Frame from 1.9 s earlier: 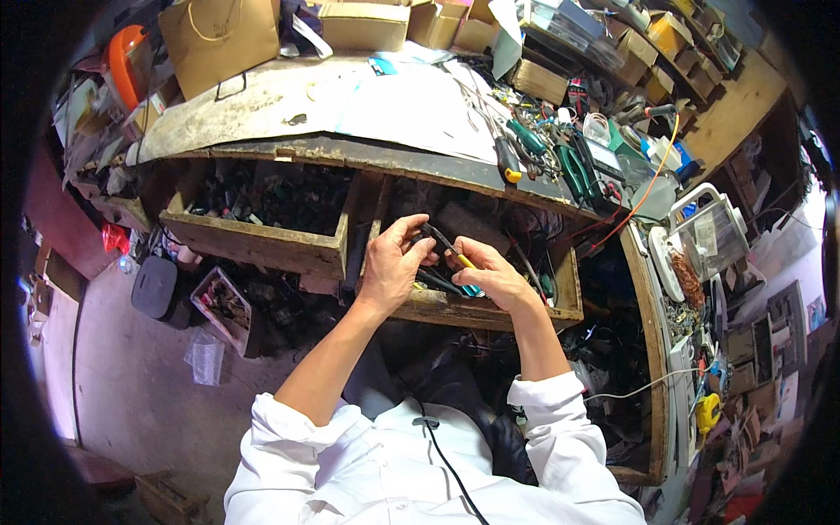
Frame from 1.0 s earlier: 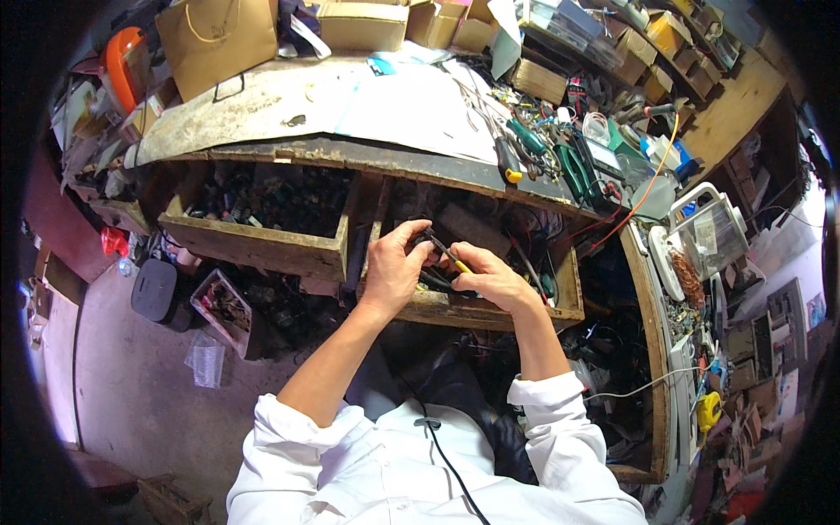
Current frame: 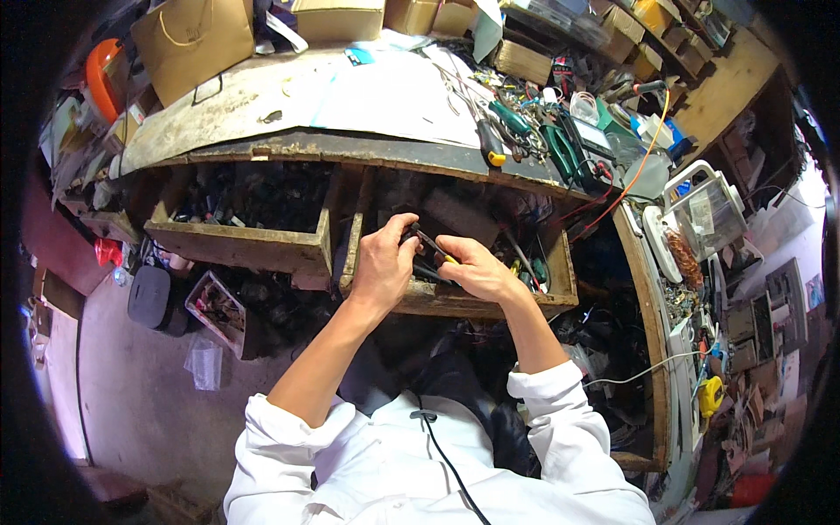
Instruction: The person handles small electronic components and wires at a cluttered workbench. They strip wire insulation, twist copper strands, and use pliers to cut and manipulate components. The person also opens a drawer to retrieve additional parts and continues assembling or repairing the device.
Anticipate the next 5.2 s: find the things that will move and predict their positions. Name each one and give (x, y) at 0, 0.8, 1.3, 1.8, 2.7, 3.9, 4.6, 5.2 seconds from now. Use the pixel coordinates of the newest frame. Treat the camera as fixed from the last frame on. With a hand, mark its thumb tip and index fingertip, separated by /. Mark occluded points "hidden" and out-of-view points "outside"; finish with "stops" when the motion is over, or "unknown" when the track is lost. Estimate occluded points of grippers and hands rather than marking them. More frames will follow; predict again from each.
yellow-handled pliers: (441, 253) (443, 254) (423, 271) stops
small black electronic component: (411, 231) (408, 223) (419, 237) (437, 244) (427, 234) (414, 214) (422, 223) (420, 225)
left hand: (416, 238)/(416, 215) (416, 240)/(405, 205) (421, 246)/(417, 211) (428, 251)/(427, 230) (427, 241)/(428, 233) (417, 225)/(415, 213) (424, 233)/(419, 218) (423, 232)/(418, 216)
right hand: (444, 270)/(439, 261) (439, 270)/(440, 260) (428, 264)/(435, 252) (445, 249)/(444, 234) (437, 253)/(439, 238) (536, 159)/(542, 161) (437, 225)/(439, 217) (436, 229)/(437, 220)

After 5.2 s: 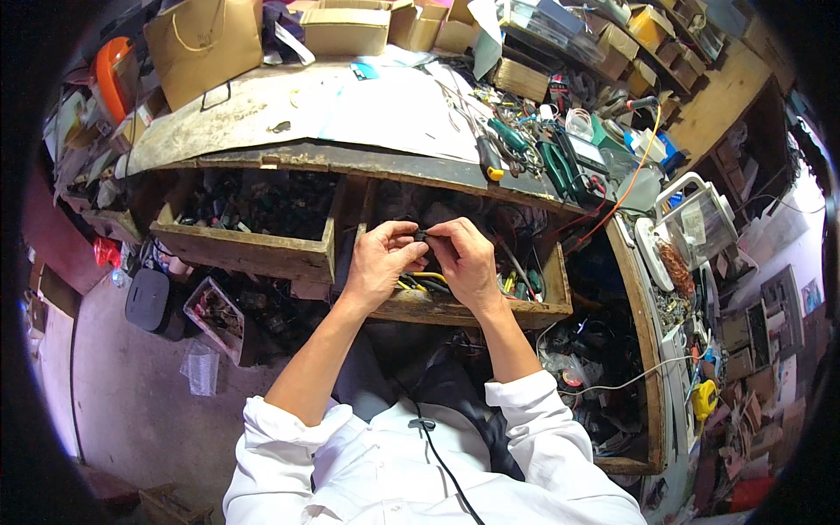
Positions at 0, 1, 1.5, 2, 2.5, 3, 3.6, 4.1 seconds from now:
right hand: (435, 241)/(436, 232) (429, 250)/(430, 241) (424, 252)/(428, 240) (426, 253)/(427, 245) (428, 247)/(432, 242) (430, 246)/(435, 240) (431, 246)/(437, 243) (495, 202)/(497, 205)

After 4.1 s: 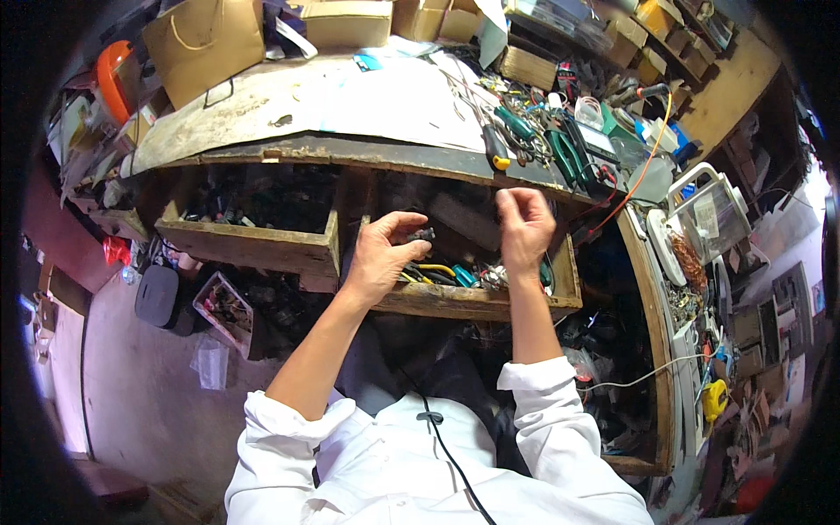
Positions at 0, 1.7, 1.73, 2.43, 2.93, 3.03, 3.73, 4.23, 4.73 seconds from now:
small black electronic component: (423, 235) (425, 241) (423, 241) (413, 240) (417, 249) (418, 249) (449, 343) (549, 404) (567, 381)
left hand: (430, 246)/(428, 221) (420, 233)/(420, 235) (418, 232)/(419, 236) (411, 219)/(401, 249) (413, 232)/(408, 259) (415, 233)/(410, 259) (414, 228)/(393, 248) (419, 231)/(396, 251) (420, 234)/(400, 253)
right hand: (503, 192)/(505, 196) (430, 245)/(426, 233) (428, 246)/(424, 235) (418, 247)/(422, 257) (422, 255)/(424, 271) (423, 255)/(427, 272) (463, 348)/(461, 337) (542, 402)/(547, 397) (561, 386)/(566, 382)

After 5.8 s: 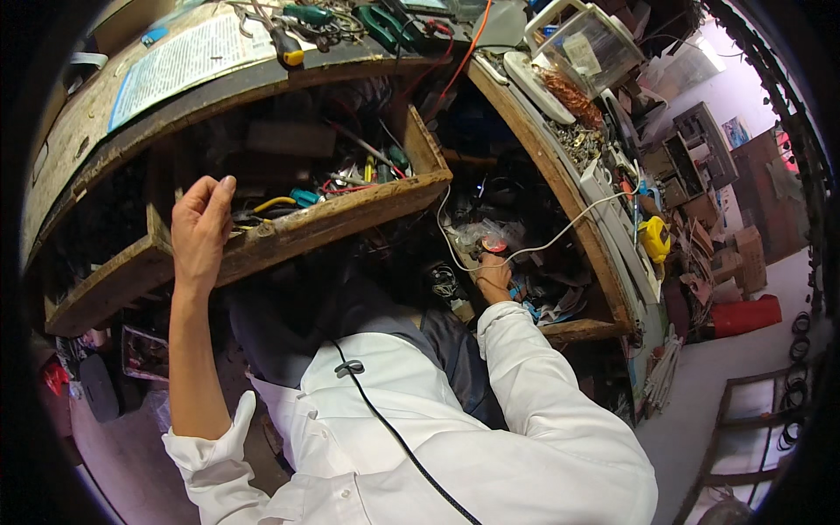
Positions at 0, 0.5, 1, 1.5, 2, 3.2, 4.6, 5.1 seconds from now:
left hand: (229, 178)/(218, 213) (249, 181)/(245, 209) (283, 202)/(270, 197) (243, 271)/(234, 262) (68, 292)/(69, 289) (74, 270)/(74, 268) (99, 247)/(98, 254) (97, 255)/(96, 259)
right hand: (479, 263)/(480, 259) (467, 267)/(470, 266) (406, 281)/(417, 285) (290, 278)/(299, 280) (191, 269)/(205, 239) (193, 268)/(211, 241) (187, 286)/(186, 272) (188, 298)/(183, 283)

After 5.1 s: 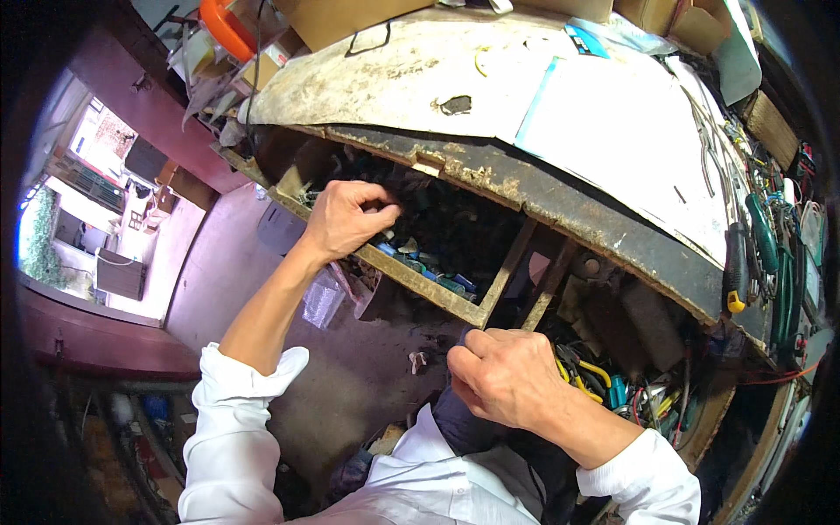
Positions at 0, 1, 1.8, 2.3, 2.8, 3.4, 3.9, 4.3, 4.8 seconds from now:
left hand: (393, 210)/(387, 205) (426, 256)/(423, 241) (421, 257)/(427, 243) (436, 247)/(432, 235) (440, 269)/(434, 251) (435, 252)/(434, 248) (438, 259)/(439, 253) (455, 273)/(456, 248) (449, 271)/(451, 253)

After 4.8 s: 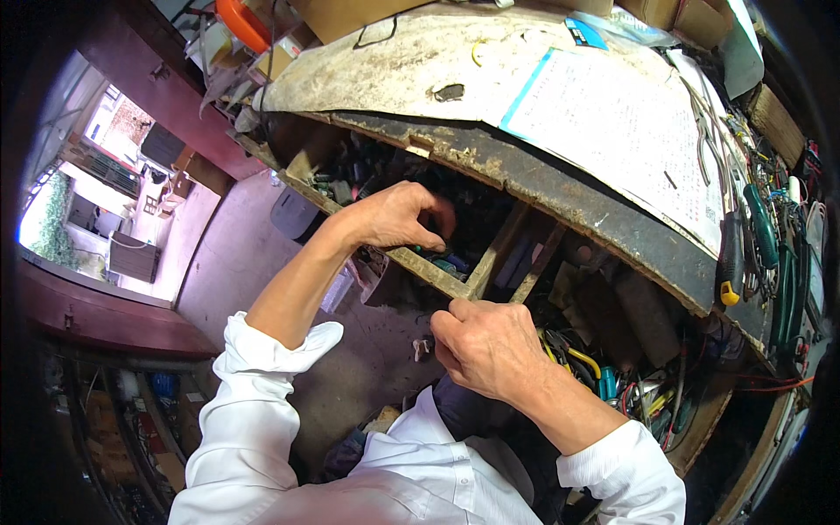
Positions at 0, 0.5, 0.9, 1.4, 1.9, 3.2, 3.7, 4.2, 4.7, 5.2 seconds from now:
left hand: (444, 251)/(448, 236) (417, 194)/(402, 195) (427, 224)/(432, 215) (426, 191)/(410, 193) (382, 177)/(371, 177) (386, 194)/(386, 194) (391, 201)/(389, 193) (399, 212)/(398, 199) (399, 194)/(393, 186) (402, 202)/(391, 200)

